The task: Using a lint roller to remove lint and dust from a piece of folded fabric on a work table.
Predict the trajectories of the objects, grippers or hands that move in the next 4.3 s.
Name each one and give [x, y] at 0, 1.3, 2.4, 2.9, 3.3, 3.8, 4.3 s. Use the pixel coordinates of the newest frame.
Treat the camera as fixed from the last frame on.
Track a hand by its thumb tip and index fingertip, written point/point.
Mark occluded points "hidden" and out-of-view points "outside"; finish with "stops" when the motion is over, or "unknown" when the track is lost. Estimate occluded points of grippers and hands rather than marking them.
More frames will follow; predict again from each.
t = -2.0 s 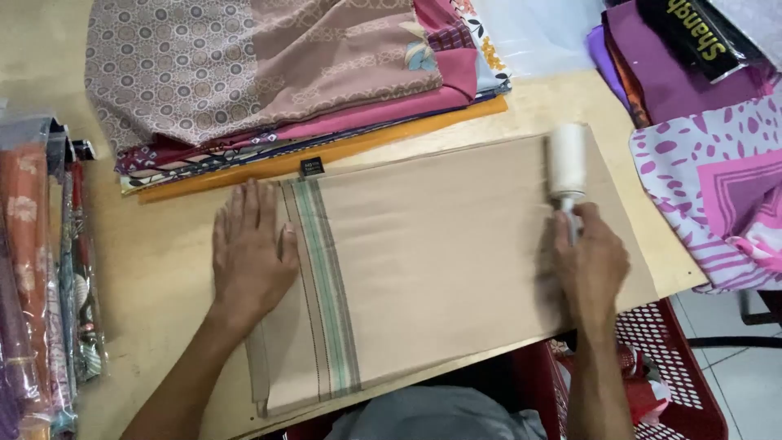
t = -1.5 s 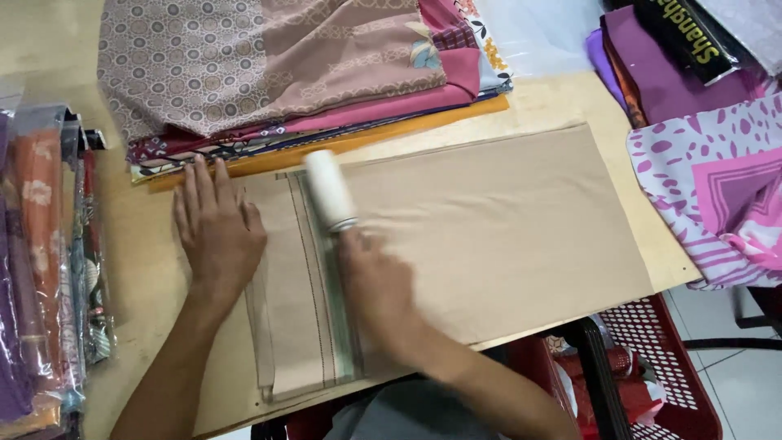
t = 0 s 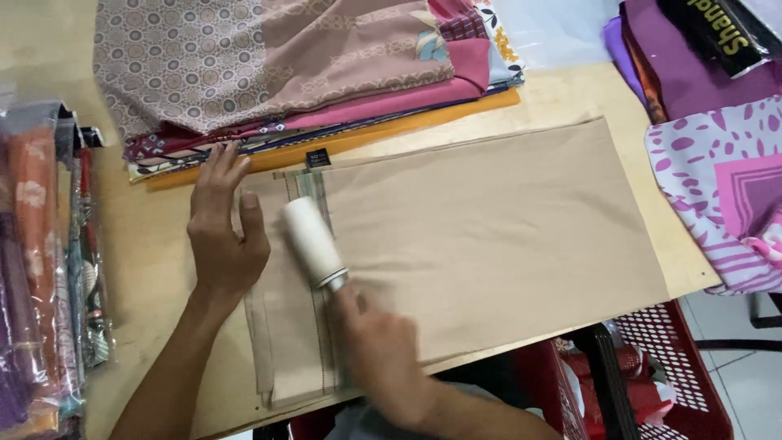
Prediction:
white lint roller: [325, 264] [324, 315] [382, 346] [487, 309] [557, 289] [378, 401] [512, 215]
left hand: [247, 192]/[250, 160] [255, 196]/[249, 156] [305, 219]/[305, 177] [341, 244]/[336, 191] [345, 251]/[343, 197] [329, 231]/[328, 188] [302, 213]/[294, 174]
right hand: [348, 315]/[349, 289] [360, 365]/[350, 337] [418, 410]/[409, 372] [499, 363]/[498, 345] [555, 337]/[558, 326] [427, 439]/[412, 416] [505, 259]/[509, 259]

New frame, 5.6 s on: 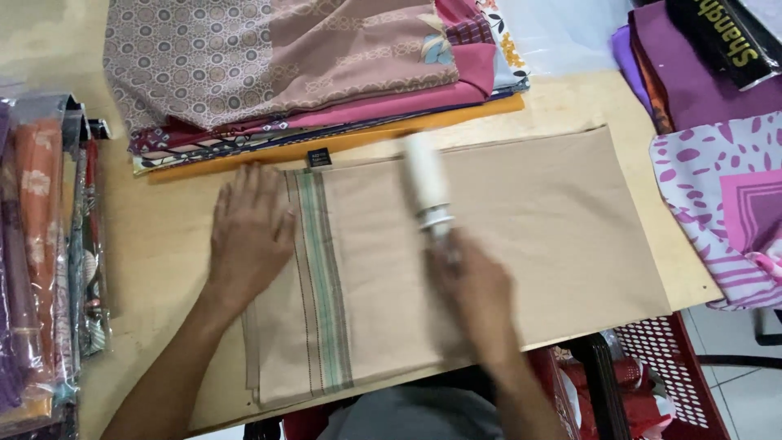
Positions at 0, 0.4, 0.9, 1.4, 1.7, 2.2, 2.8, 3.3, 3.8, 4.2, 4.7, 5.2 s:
white lint roller: [433, 203] [273, 271] [526, 206] [520, 202] [471, 211] [572, 185] [405, 276] [359, 363] [401, 266] [318, 419] [505, 316] [367, 388]
left hand: [293, 211]/[279, 171] [209, 179]/[225, 159] [346, 248]/[344, 196] [336, 236]/[316, 192] [343, 241]/[321, 195] [329, 229]/[309, 176] [349, 271]/[355, 210] [318, 227]/[321, 180] [292, 209]/[304, 181] [294, 209]/[305, 182] [349, 255]/[351, 200] [322, 227]/[323, 187]
right hand: [434, 252]/[445, 244] [296, 319]/[306, 307] [541, 268]/[545, 246] [518, 257]/[527, 252] [485, 260]/[492, 241] [572, 235]/[582, 230] [427, 319]/[426, 294] [394, 400]/[388, 380] [421, 308]/[418, 283] [361, 438]/[354, 416] [502, 361]/[509, 341] [399, 422]/[391, 397]

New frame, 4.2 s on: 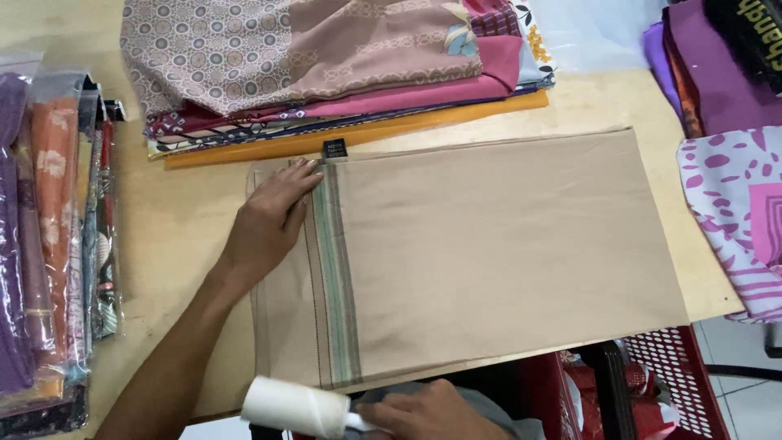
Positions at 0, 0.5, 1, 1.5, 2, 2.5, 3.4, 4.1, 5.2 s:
white lint roller: [325, 414] [517, 319] [374, 385] [558, 304] [527, 294] [655, 211] [632, 192] [265, 275] [280, 415]
left hand: [308, 201]/[320, 175] [363, 250]/[366, 195] [336, 222]/[338, 181] [410, 328]/[415, 250] [393, 279]/[385, 216] [361, 246]/[344, 189] [337, 224]/[327, 179] [194, 164]/[202, 116] [272, 176]/[277, 138]
right hand: [368, 436]/[361, 412] [512, 364]/[520, 345] [406, 421]/[397, 395] [562, 345]/[573, 332] [537, 352]/[552, 321] [649, 245]/[663, 246] [617, 231]/[632, 229] [273, 313]/[293, 301] outside/[325, 427]

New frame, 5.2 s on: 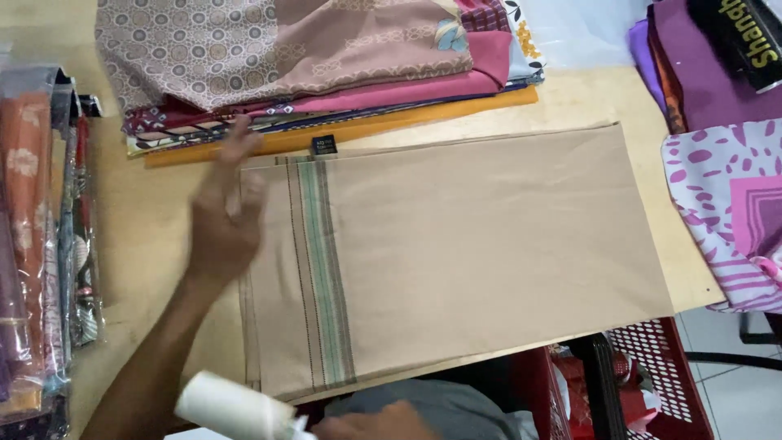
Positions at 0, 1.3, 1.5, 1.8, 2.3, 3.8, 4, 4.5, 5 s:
white lint roller: [269, 419] [395, 363] [483, 312] [660, 286] [567, 280] [569, 178] [688, 146] [701, 127] [724, 148]
left hand: [256, 175]/[261, 135] [358, 290]/[406, 262] [402, 331]/[415, 260] [403, 350]/[415, 262] [390, 299]/[391, 235] [340, 233]/[320, 179] [361, 242]/[357, 198] [593, 187]/[606, 148] [676, 105]/[663, 76]
right hand: outside/[316, 430] [414, 412]/[410, 383] [487, 366]/[499, 340] [643, 324]/[659, 325] [564, 323]/[577, 309] [561, 219]/[566, 218] [659, 187]/[665, 193] [659, 168]/[671, 164] [662, 180]/[671, 180]

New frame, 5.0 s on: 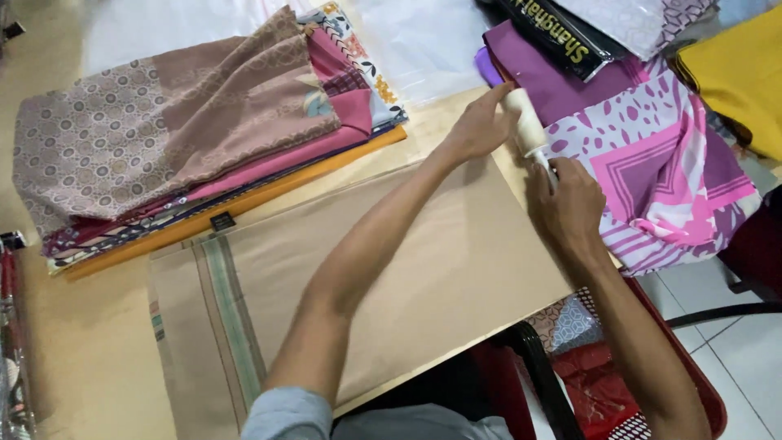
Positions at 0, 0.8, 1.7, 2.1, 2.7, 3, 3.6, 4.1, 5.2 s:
white lint roller: [532, 138] [514, 147] stops
folded beige fabric with green stripes: [357, 296] [362, 298] [364, 286] [470, 192] [299, 183] [339, 252] [306, 286] [303, 294] [303, 294]
left hand: [522, 106]/[511, 84] [498, 161]/[492, 146] [462, 152]/[458, 150] [471, 22]/[463, 49] [159, 179]/[196, 169] [99, 307]/[145, 281] [126, 386]/[122, 390] [148, 328]/[114, 296] [386, 160]/[379, 152]
right hand: [533, 170]/[544, 167] [525, 228]/[535, 236] [535, 274]/[537, 278] [722, 87]/[736, 133] [98, 287]/outside outside/[161, 438] [310, 312]/[307, 276] [443, 223]/[456, 195] [455, 223]/[474, 228]

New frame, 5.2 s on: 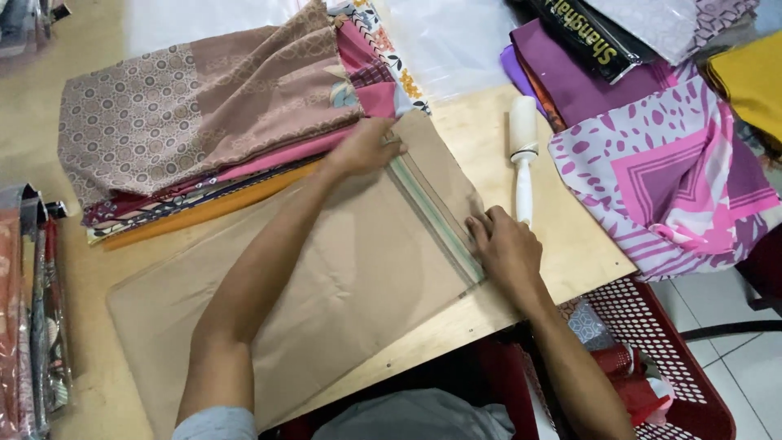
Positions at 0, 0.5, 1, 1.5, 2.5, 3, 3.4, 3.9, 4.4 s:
folded beige fabric with green stripes: [315, 281] [352, 281] [362, 279] stops
left hand: [403, 156]/[397, 148] [462, 135]/[457, 125] [364, 248]/[371, 213] [312, 215]/[306, 204] [313, 213]/[308, 207] [309, 210]/[304, 209] [314, 211]/[312, 204] [309, 205]/[305, 207] [304, 200]/[302, 204]
right hand: [467, 222]/[486, 228] [521, 242]/[539, 251] [447, 234]/[445, 199] [448, 150]/[447, 139] [453, 154]/[455, 147] [451, 146]/[455, 144] [453, 145]/[457, 141] [456, 152]/[457, 144] [460, 139]/[462, 139]

